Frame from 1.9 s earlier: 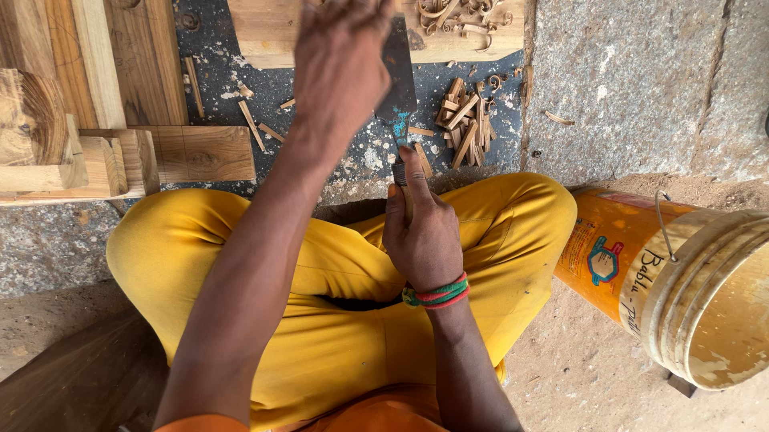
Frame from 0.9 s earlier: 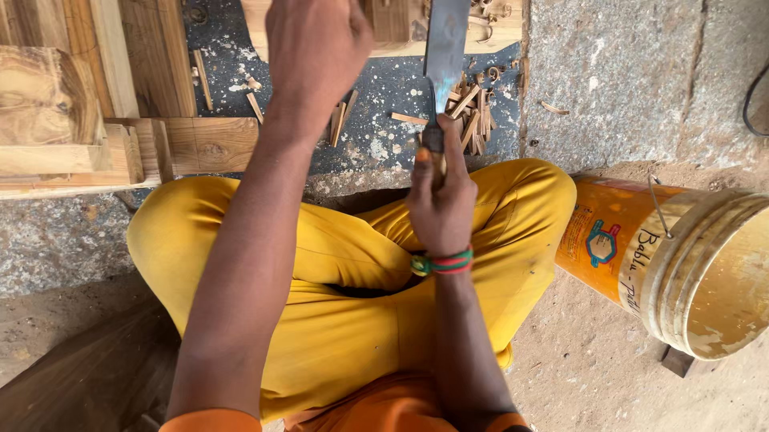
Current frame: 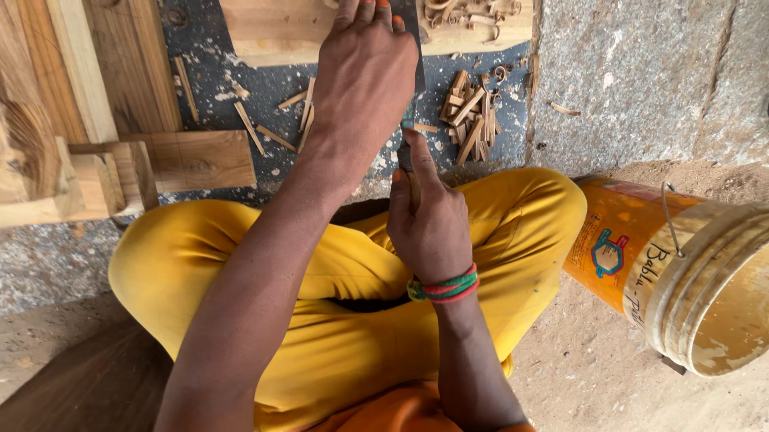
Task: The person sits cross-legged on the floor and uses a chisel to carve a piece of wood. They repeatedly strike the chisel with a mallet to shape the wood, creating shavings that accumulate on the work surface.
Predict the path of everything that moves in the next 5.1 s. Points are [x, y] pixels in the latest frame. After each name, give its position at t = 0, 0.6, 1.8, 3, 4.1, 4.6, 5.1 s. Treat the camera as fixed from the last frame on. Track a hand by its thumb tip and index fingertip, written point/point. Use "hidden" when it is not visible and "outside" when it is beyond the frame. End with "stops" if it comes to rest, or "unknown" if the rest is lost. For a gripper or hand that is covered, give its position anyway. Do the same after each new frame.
wide chisel with wooden handle: [408, 106] [402, 42] [420, 130] [407, 95] [446, 111] [449, 121] [434, 124]
left hand: [394, 44]/[387, 26] [370, 6]/outside [359, 19]/outside [390, 35]/[390, 19] [381, 21]/outside [373, 15]/outside [365, 31]/outside
right hand: [399, 177]/[410, 128] [382, 122]/[399, 69] [416, 195]/[429, 157] [395, 160]/[409, 111] [435, 170]/[442, 137] [439, 180]/[453, 145] [431, 189]/[444, 151]

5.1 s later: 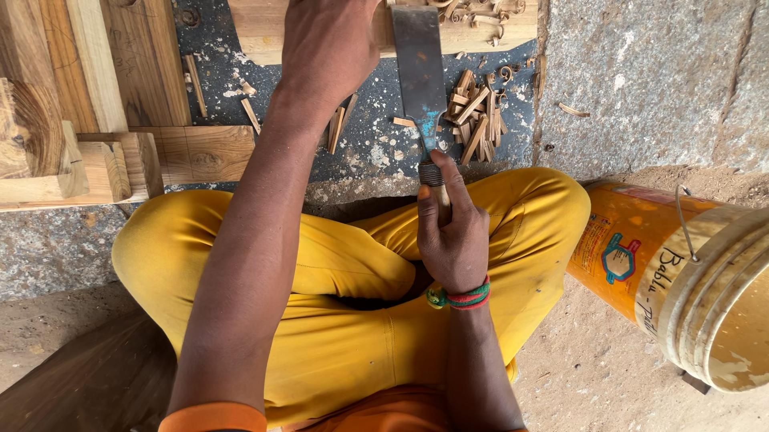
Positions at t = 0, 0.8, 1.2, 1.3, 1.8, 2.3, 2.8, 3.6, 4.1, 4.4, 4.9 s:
wide chisel with wooden handle: [428, 125] [405, 74] [393, 51] [392, 43] [444, 116] [431, 118] [435, 121] [580, 122] [629, 136] [603, 126] [582, 110]
small thin wooden strip: hidden hidden hidden hidden hidden [349, 32] [332, 86] hidden hidden hidden hidden
left hand: [363, 33]/[372, 1] [383, 30]/outside [376, 17]/[383, 8] [370, 20]/[375, 6] outside [355, 32]/[343, 8] [342, 91]/[328, 51] [318, 122]/[313, 97] [417, 142]/[414, 148] [448, 146]/[455, 142] [466, 116]/[474, 98]
right hand: [425, 190]/[438, 152] [393, 138]/[409, 96] [378, 115]/[397, 71] [377, 116]/[392, 72] [429, 179]/[439, 149] [417, 172]/[429, 137] [422, 172]/[430, 140] [549, 186]/[569, 153] [578, 198]/[616, 161] [560, 180]/[596, 150] [546, 172]/[581, 144]

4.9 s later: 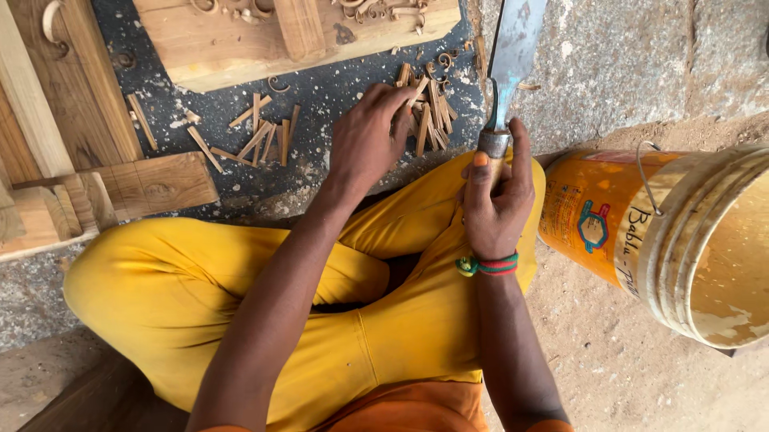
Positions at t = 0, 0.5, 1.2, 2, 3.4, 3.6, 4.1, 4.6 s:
wide chisel with wooden handle: [505, 89] [502, 86] [489, 91] [484, 93] [471, 93] [475, 94] [478, 92] [472, 91]
small thin wooden strip: hidden hidden [391, 116] [373, 94] [238, 13] [213, 3] outside [253, 1]
left hand: [406, 113]/[410, 95] [410, 133]/[416, 107] [401, 127]/[407, 110] [383, 87]/[379, 62] [248, 16]/outside [223, 8]/outside outside [318, 1]/outside

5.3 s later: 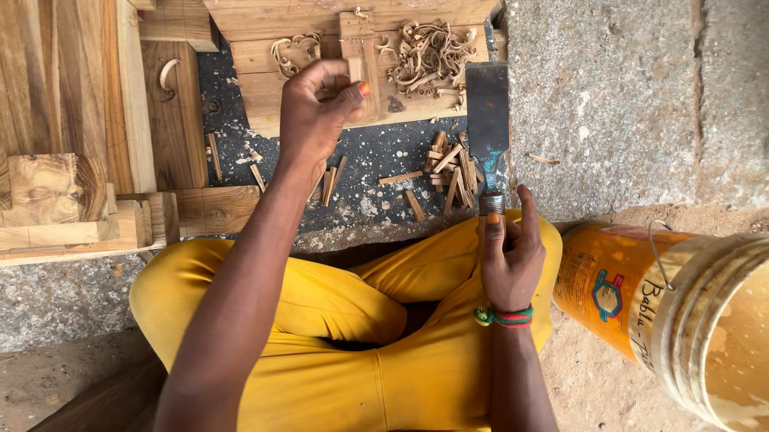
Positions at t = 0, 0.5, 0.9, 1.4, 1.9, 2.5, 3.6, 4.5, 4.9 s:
wide chisel with wooden handle: [490, 160] [485, 158] [483, 158] [482, 159] [475, 165] [415, 180] [377, 168] stops
left hand: [364, 86]/[359, 67] [364, 80]/[348, 37] [360, 77]/[344, 41] [358, 72]/[344, 40] [360, 63]/[344, 41] [328, 85]/[359, 52] [339, 90]/[357, 61] [335, 87]/[352, 47] [380, 157]/[378, 132]
right hand: [493, 215]/[521, 189] [489, 214]/[520, 188] [489, 212]/[520, 184] [490, 212]/[518, 184] [487, 217]/[516, 186] [409, 239]/[430, 202] [373, 223]/[389, 189] [377, 221]/[389, 180] [375, 223]/[383, 192]

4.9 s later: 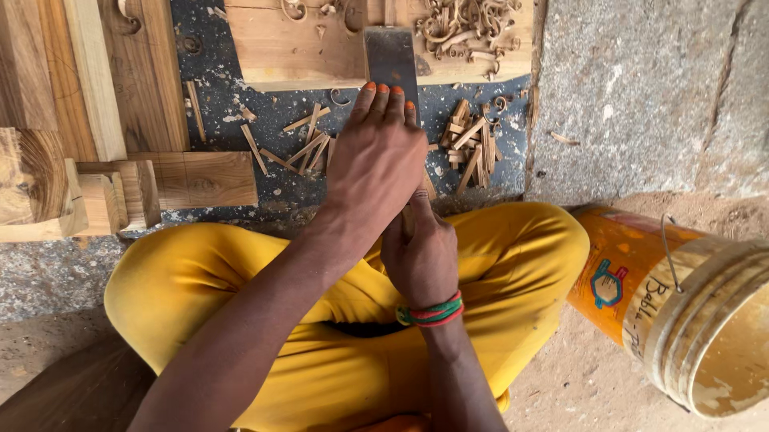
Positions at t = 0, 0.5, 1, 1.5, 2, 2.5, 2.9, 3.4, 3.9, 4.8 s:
wide chisel with wooden handle: [400, 142] [378, 82] [428, 159] [405, 141] [397, 122] [374, 94] [430, 140] [395, 98] [412, 121] [474, 128]
small thin wooden strip: [389, 12] [373, 33] [355, 56] [388, 12] hidden hidden hidden hidden hidden hidden
left hand: [401, 131]/[400, 101] [372, 72]/[382, 35] [327, 63]/[352, 21] [383, 101]/[399, 82] [390, 83]/[388, 77] [367, 93]/[370, 66] [318, 78]/[336, 41] [351, 83]/[371, 49] [313, 72]/[330, 48] [374, 27]/[370, 35]
right hand: [394, 210]/[406, 175] [371, 133]/[386, 92] [418, 220]/[438, 185] [395, 207]/[410, 168] [387, 191]/[406, 147] [363, 150]/[373, 106] [414, 197]/[432, 163] [386, 162]/[401, 121] [402, 187]/[409, 146] [459, 189]/[480, 159]

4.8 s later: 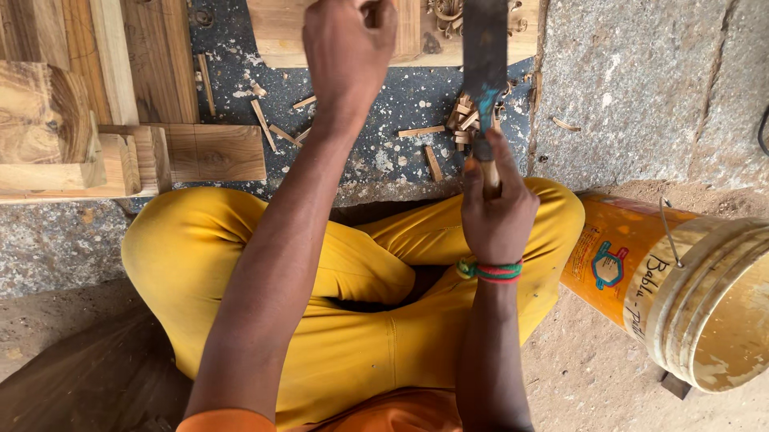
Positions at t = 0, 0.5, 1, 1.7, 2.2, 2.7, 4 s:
wide chisel with wooden handle: [485, 102] [477, 116] [463, 128] [436, 128] [438, 129] [436, 129] [425, 111]
left hand: [389, 1]/[383, 9] [392, 8]/[385, 9] [399, 25]/[397, 4] [357, 22]/[365, 26] [360, 24]/[363, 36] [355, 26]/[360, 34] [369, 36]/[372, 40]
right hand: [470, 163]/[491, 133] [464, 176]/[484, 147] [454, 185]/[470, 156] [430, 193]/[451, 151] [434, 194]/[454, 150] [431, 193]/[450, 150] [418, 175]/[435, 129]

